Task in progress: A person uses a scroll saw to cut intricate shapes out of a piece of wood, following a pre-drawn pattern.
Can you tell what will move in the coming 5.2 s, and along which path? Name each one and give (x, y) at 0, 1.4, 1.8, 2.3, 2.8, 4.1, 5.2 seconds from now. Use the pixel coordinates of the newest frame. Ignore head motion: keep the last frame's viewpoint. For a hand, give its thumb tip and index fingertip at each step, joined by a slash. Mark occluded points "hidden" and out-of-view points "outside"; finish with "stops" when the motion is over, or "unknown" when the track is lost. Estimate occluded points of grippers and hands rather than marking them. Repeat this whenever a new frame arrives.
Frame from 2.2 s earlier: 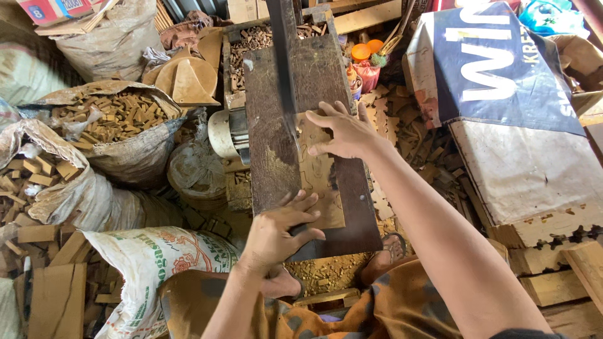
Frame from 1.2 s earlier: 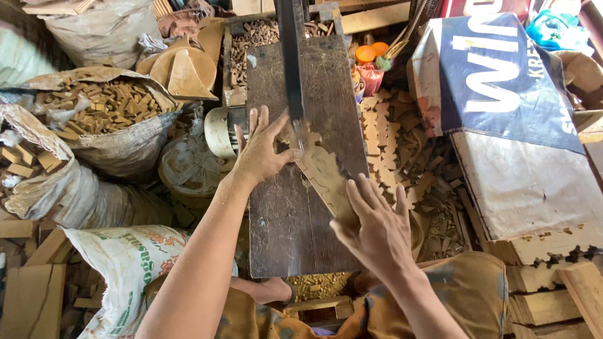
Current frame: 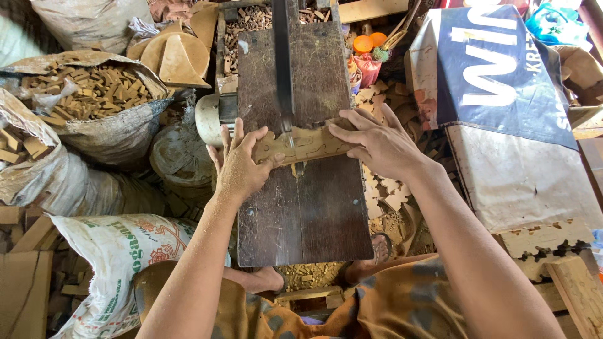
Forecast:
patterned wooden board: (303, 146) hidden (290, 228) (294, 203) (298, 195) (297, 189) (301, 187)
left hand: (286, 152)/(267, 127) outside (254, 284)/(244, 235) (276, 261)/(262, 228) (276, 251)/(264, 223) (280, 247)/(265, 219) (289, 250)/(273, 218)

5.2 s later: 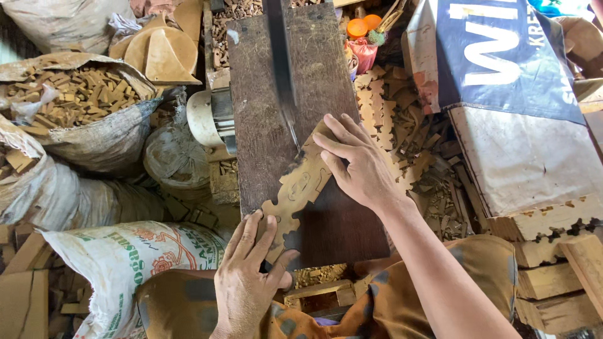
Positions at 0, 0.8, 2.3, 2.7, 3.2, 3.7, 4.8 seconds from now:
patterned wooden board: (301, 185) (300, 183) (282, 160) (284, 166) (289, 176) (292, 183) (316, 181)
left hand: (293, 253)/(274, 220) (285, 251)/(269, 216) (246, 133)/(241, 116) (235, 164)/(233, 152) (234, 225)/(237, 196) (248, 251)/(255, 228) (350, 251)/(332, 236)
right hand: (325, 152)/(314, 136) (327, 153)/(314, 137) (299, 200)/(314, 170) (318, 190)/(321, 163) (322, 154)/(320, 143) (314, 141)/(304, 130) (300, 138)/(278, 128)

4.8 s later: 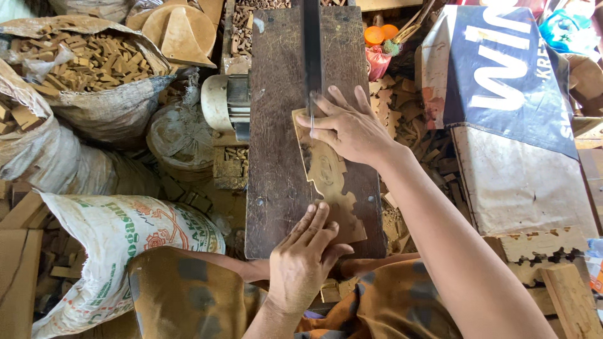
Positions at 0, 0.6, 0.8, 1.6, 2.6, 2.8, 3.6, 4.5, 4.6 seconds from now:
patterned wooden board: (326, 175) (336, 168) (336, 166) (335, 162) (329, 164) (329, 162) (331, 160) (326, 156) (328, 154)
left hand: (351, 246)/(335, 230) (382, 228)/(362, 217) (388, 223)/(366, 214) (380, 220)/(362, 210) (349, 233)/(334, 219) (344, 233)/(330, 220) (337, 231)/(325, 216) (314, 122)/(294, 79) (314, 124)/(295, 78)
right hand: (314, 132)/(294, 120) (310, 132)/(289, 119) (308, 134)/(288, 121) (310, 126)/(290, 115) (315, 130)/(306, 115) (317, 128)/(306, 111) (319, 135)/(311, 104) (298, 207)/(336, 160) (305, 215)/(344, 169)

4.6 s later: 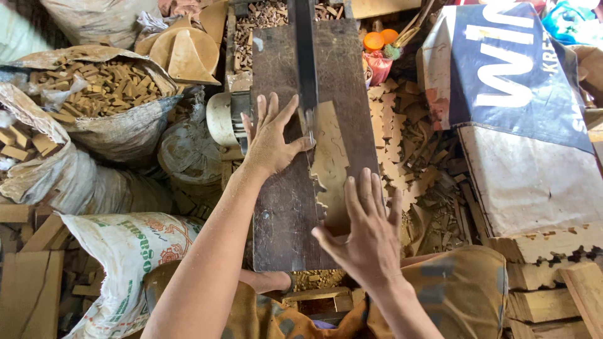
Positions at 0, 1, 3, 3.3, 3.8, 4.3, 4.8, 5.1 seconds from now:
patterned wooden board: (330, 166) (324, 148) hidden (387, 212) (318, 197) (322, 183) (322, 180) (319, 178)
left hand: (316, 138)/(295, 95) (306, 157)/(283, 129) outside (173, 309)/(176, 298) (298, 223)/(277, 180) (294, 205)/(274, 164) stops
right hand: (310, 228)/(347, 181) (370, 159)/(354, 134) unknown

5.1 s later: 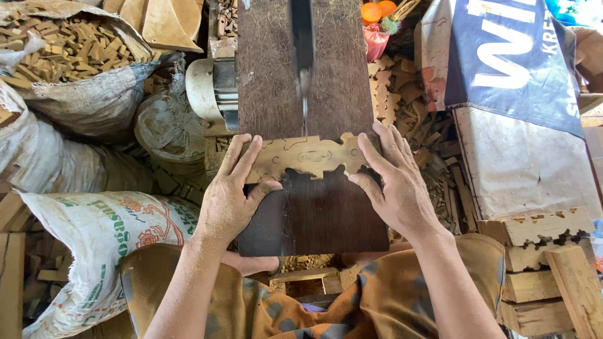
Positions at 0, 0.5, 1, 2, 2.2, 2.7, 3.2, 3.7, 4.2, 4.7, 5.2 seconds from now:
patterned wooden board: (309, 155) (307, 154) (313, 150) (322, 142) (322, 141) (322, 136) (324, 133) (326, 132) (325, 133) stops
left hand: (281, 181)/(263, 136) (278, 178)/(260, 133) (285, 211)/(269, 157) (333, 205)/(318, 185) (336, 205)/(320, 183) (336, 204)/(318, 180) (332, 202)/(316, 177) (316, 197)/(311, 178) (299, 194)/(298, 167) (284, 185)/(288, 163) (286, 185)/(290, 161)
right hand: (349, 174)/(359, 135) (350, 174)/(360, 136) (356, 147)/(355, 111) (308, 100)/(305, 101) (305, 99)/(305, 99) (307, 96)/(305, 88) (305, 97)/(303, 81) (320, 104)/(314, 72) (329, 116)/(337, 79) (336, 126)/(349, 84) (337, 119)/(349, 81)

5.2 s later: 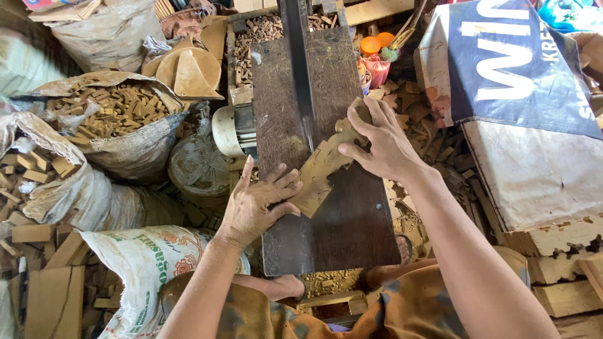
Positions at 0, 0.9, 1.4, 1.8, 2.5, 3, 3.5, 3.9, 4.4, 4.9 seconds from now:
patterned wooden board: (327, 157) (326, 149) (319, 148) (310, 145) (307, 151) (308, 159) (307, 161) (304, 165) (302, 165) (308, 156)
left hand: (301, 207)/(302, 186) (331, 209)/(319, 191) (346, 204)/(325, 188) (334, 197)/(331, 195) (264, 159)/(287, 133) (267, 164)/(273, 155) (277, 193)/(272, 183) (284, 199)/(278, 189) (285, 196)/(278, 186) (275, 181)/(272, 170)
right hand: (340, 146)/(348, 113) (319, 136)/(317, 107) (331, 134)/(322, 127) (325, 189)/(341, 194) (334, 199)/(333, 169) (343, 184)/(334, 159) (348, 160)/(327, 143) (345, 152)/(320, 143) (343, 151)/(317, 141) (349, 166)/(336, 146)

